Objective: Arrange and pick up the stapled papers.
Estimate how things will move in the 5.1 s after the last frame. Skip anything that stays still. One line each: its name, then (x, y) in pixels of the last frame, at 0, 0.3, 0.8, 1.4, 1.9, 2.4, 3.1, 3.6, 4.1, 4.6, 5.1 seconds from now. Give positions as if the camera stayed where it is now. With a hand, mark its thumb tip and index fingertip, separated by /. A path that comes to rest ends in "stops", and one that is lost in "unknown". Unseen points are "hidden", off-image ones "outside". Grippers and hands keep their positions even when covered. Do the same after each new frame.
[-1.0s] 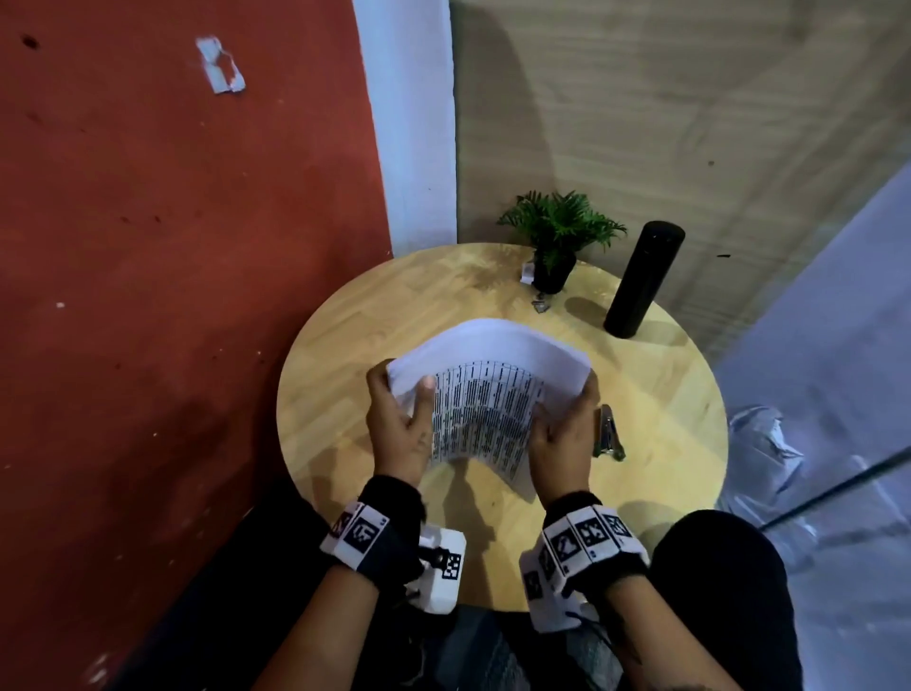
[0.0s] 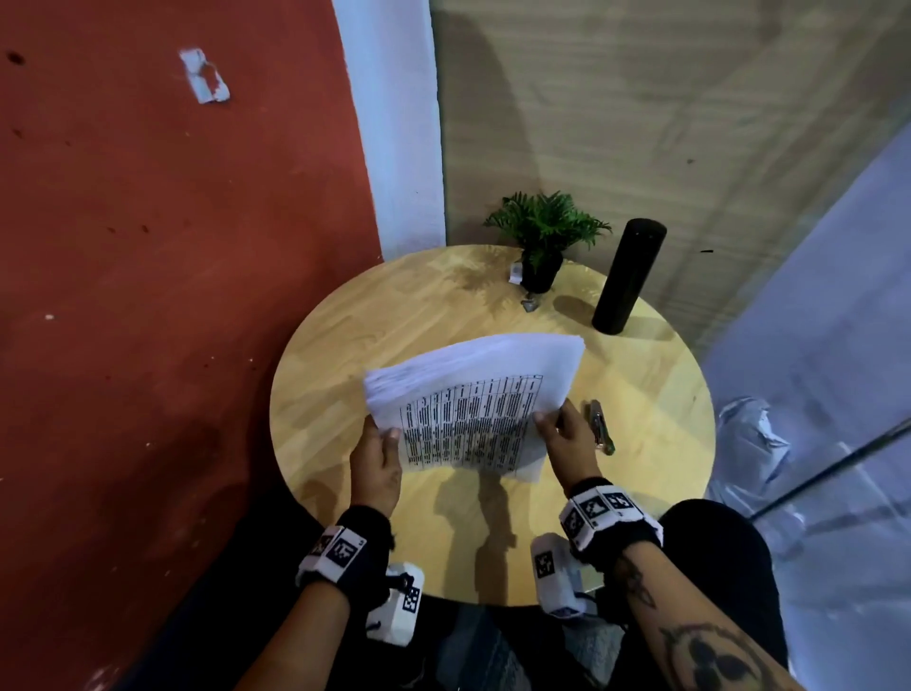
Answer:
stack of printed white papers: (474, 406) (461, 409) (451, 478) (448, 469) (455, 420) (475, 425) (479, 422) (484, 427) (481, 426) stops
silver metal stapler: (598, 426) (598, 426) (598, 426) (613, 409) (562, 376) (586, 417) (586, 406) (590, 406) (590, 404) (410, 385) (426, 369)
left hand: (394, 429)/(394, 426) (390, 405)/(381, 404) (385, 470)/(378, 472) (386, 458)/(381, 458) (389, 414)/(389, 400) (402, 424)/(401, 414) (389, 371)/(381, 372) (382, 343)/(391, 363) (386, 386)/(379, 389) (384, 387)/(382, 390) (383, 386)/(388, 384)
right hand: (532, 414)/(534, 405) (534, 394)/(540, 394) (522, 492)/(530, 468) (605, 397)/(606, 406) (545, 361)/(559, 367) (570, 396)/(576, 408) (570, 387)/(575, 392) (570, 388)/(580, 397) (571, 387)/(580, 393) (425, 385)/(415, 358) (401, 354)/(419, 357)

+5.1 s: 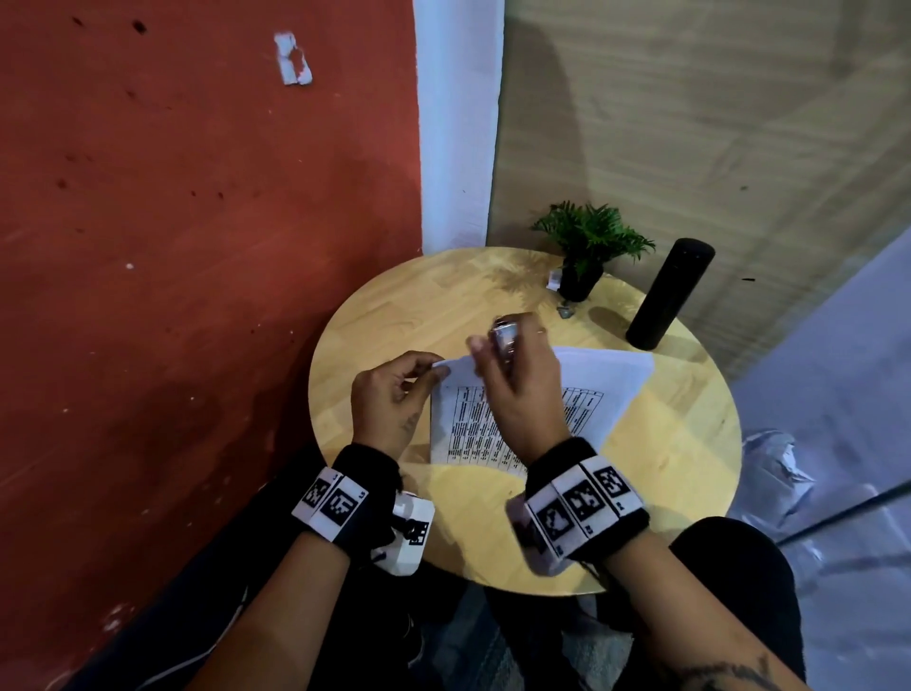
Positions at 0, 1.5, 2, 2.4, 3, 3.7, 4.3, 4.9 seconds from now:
stack of printed white papers: (527, 409) (537, 392) (522, 386) (499, 406) (502, 411) (509, 408) (489, 478) (505, 445)
silver metal stapler: (505, 345) (459, 327) (468, 320) (614, 304) (617, 395) (612, 401) (574, 506) (580, 472)
left hand: (443, 363)/(444, 364) (446, 371)/(452, 369) (450, 382)/(451, 375) (462, 357)/(455, 360) (457, 372)/(455, 362) (459, 351)/(433, 329) (435, 437)/(429, 436) (452, 449)/(437, 420)
right hand: (470, 333)/(484, 339) (430, 309)/(454, 328) (439, 300)/(457, 328) (583, 281)/(567, 289) (574, 408)/(598, 360) (584, 390)/(588, 393) (557, 499)/(566, 500) (570, 472)/(574, 483)

